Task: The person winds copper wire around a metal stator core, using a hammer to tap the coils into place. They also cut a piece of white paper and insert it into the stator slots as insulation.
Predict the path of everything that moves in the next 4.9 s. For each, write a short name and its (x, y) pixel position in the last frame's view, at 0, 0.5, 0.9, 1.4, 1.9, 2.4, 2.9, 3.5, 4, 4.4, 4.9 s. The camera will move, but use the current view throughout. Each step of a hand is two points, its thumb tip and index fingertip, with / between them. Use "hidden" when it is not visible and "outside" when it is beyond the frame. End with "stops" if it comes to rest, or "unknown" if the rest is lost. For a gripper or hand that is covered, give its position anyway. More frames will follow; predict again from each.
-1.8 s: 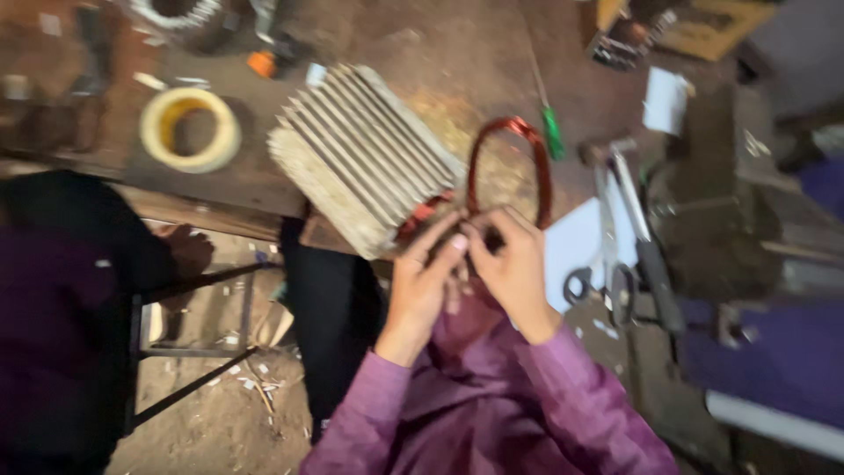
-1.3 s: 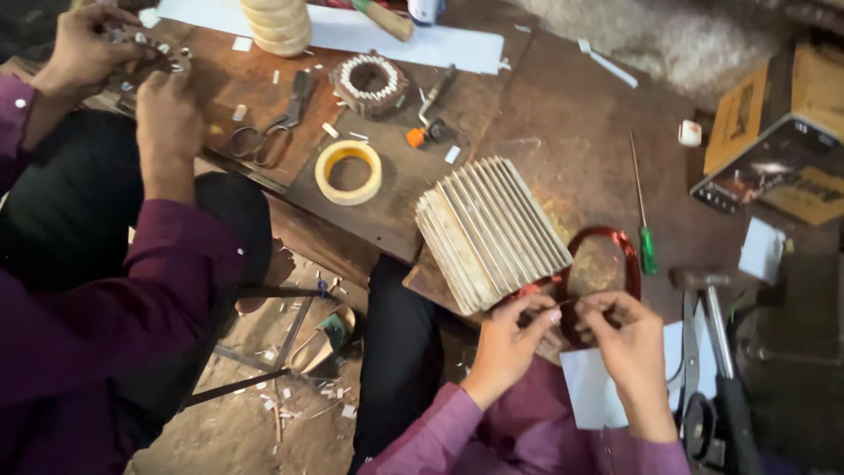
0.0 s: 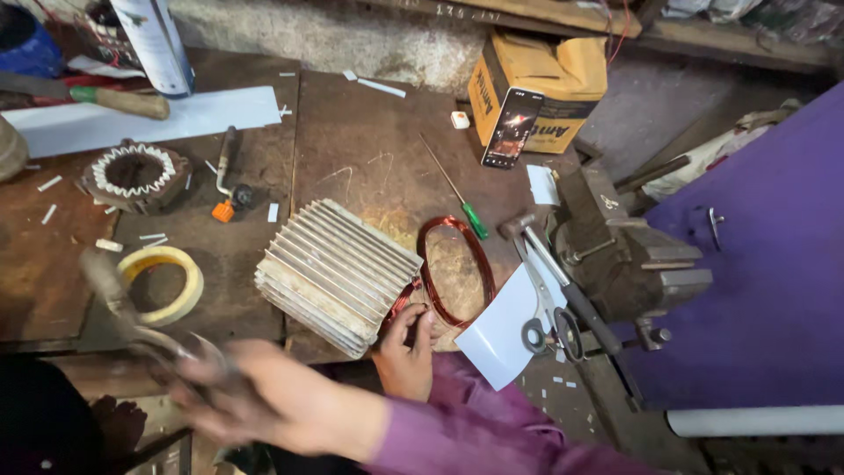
dark metal scissors: (156, 338) (483, 378) (469, 355) (520, 288) (516, 269) stops
left hand: (429, 319)/(424, 311) (434, 318)/(427, 312) (433, 318)/(427, 310) (434, 319)/(429, 310) (429, 322)/(427, 313) (425, 322)/(429, 314) (423, 320)/(424, 314) (447, 329)/(419, 302) (440, 338)/(419, 311) (435, 353)/(425, 337) (446, 361)/(439, 356)
right hand: (205, 365)/(191, 376) (476, 414)/(467, 408) (460, 375)/(462, 378) (516, 308)/(525, 307) (440, 302)/(441, 305) (438, 318)/(441, 315) (436, 304)/(440, 302) (429, 309)/(423, 310) (431, 317)/(430, 314) (428, 307)/(431, 297) (414, 312)/(418, 310)

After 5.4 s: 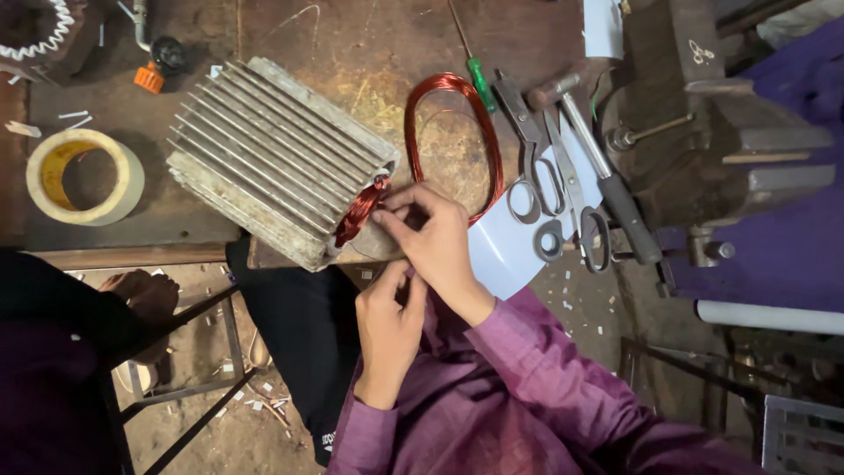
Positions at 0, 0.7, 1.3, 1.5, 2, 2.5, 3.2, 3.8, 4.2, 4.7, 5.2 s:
left hand: (420, 272)/(413, 267) (413, 278)/(410, 273) (376, 286)/(372, 278) (380, 287)/(376, 279) (380, 288)/(376, 281) (386, 289)/(382, 281) (402, 287)/(396, 280) stops
right hand: (381, 214)/(394, 207) (373, 221)/(380, 209) outside outside outside outside outside outside outside outside outside

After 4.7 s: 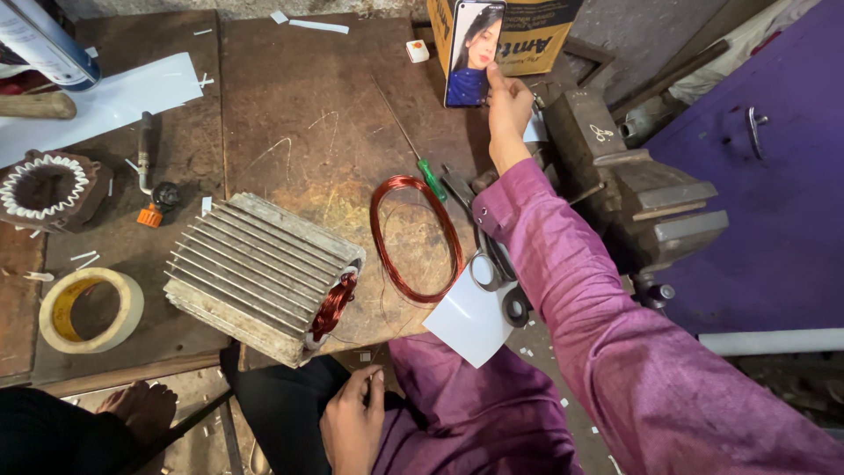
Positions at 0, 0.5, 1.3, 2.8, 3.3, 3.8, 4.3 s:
finned metal motor stator housing: (265, 278) (265, 278) (265, 278) (262, 249) (300, 300) (294, 279) (292, 274)
left hand: (379, 374)/(374, 369) (381, 373)/(375, 368) (379, 373)/(375, 367) (133, 263)/(152, 238) (335, 423)/(272, 400) (301, 387)/(312, 383) (291, 355)/(317, 363)
right hand: (493, 67)/(490, 85) (487, 73)/(488, 84) (484, 69)/(493, 71) (321, 361)/(341, 295) (310, 198)/(321, 217) (264, 173)/(279, 199) (273, 170)/(288, 184)

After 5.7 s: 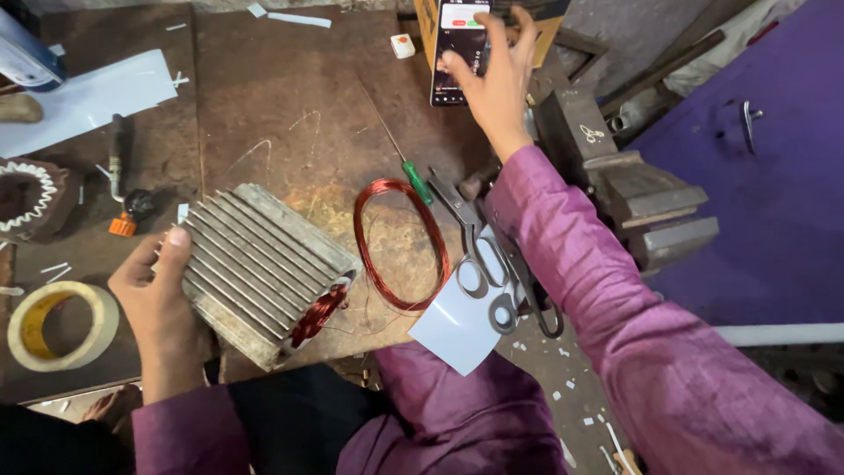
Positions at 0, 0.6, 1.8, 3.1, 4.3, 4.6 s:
finned metal motor stator housing: (264, 274) (256, 278) (222, 288) stops
oval copper wire coil: (401, 245) (401, 245) (401, 245) (396, 387) (390, 473) (382, 471)
left hand: (178, 238)/(194, 240) (165, 243)/(187, 246) (280, 387)/(321, 340) (331, 347)/(361, 372) (328, 461)/outside outside
right hand: (450, 58)/(484, 16) (449, 93)/(470, 68) (372, 366)/(370, 353) (438, 458)/(435, 444) (421, 385)/(428, 411) (406, 382)/(429, 405)

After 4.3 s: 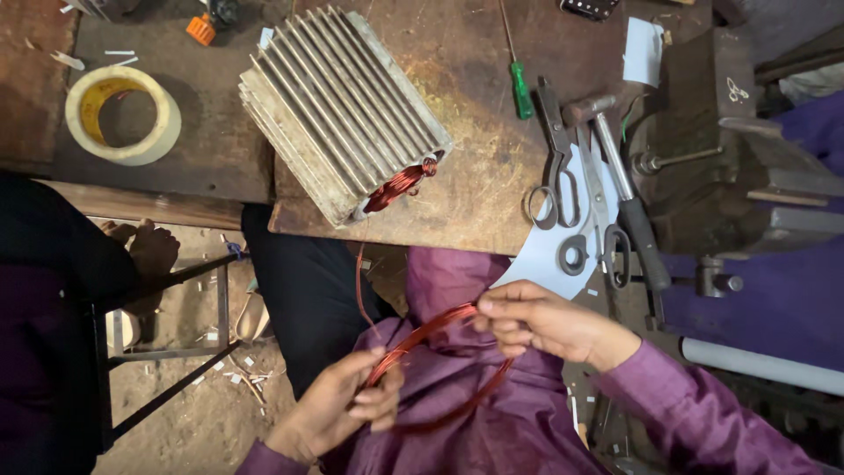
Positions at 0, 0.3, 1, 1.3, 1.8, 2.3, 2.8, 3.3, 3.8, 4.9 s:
oval copper wire coil: (439, 367) (434, 362) (448, 345) (438, 347) (436, 353) (439, 355) (451, 341) (452, 340) (461, 342) (483, 322)
left hand: (377, 339)/(389, 384) (361, 354)/(361, 396) (390, 352)/(391, 390) (384, 357)/(379, 394) (376, 344)/(375, 381) (402, 329)/(414, 368) (402, 350)/(407, 388) (409, 354)/(409, 397) (369, 392)/(357, 430) (401, 356)/(392, 405)
right hand: (485, 298)/(485, 324) (476, 288)/(493, 317) (437, 303)/(455, 296) (439, 320)/(427, 301) (459, 314)/(426, 287) (465, 318)/(428, 300) (463, 323)/(485, 324) (478, 309)/(494, 321) (552, 290)/(555, 283) (459, 329)/(432, 317)

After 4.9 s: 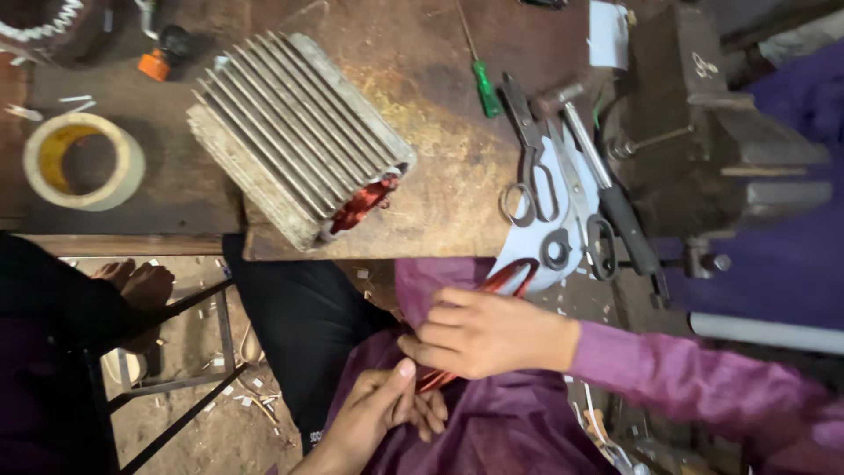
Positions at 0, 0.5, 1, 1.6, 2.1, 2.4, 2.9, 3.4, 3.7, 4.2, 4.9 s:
oval copper wire coil: (475, 327) (452, 312) (461, 290) (443, 275) (457, 289) (442, 277) (441, 273) (447, 277) (438, 295) (445, 299) (457, 305)
left hand: (394, 370)/(389, 420) (381, 369)/(388, 423) (391, 353)/(402, 408) (379, 342)/(394, 396) (378, 352)/(391, 410) (371, 349)/(388, 404) (375, 348)/(395, 402) (370, 330)/(374, 388) (371, 371)/(391, 345) (385, 345)/(409, 332) (371, 330)/(394, 368)
right hand: (447, 339)/(418, 330) (585, 255)/(581, 250) (550, 247)/(538, 248) (514, 283)/(499, 282) (587, 192)/(604, 193) (550, 224)/(548, 232) (516, 255)/(504, 256) (469, 357)/(460, 330) (452, 348)/(448, 331) (448, 347)/(448, 330) (455, 353)/(446, 335)

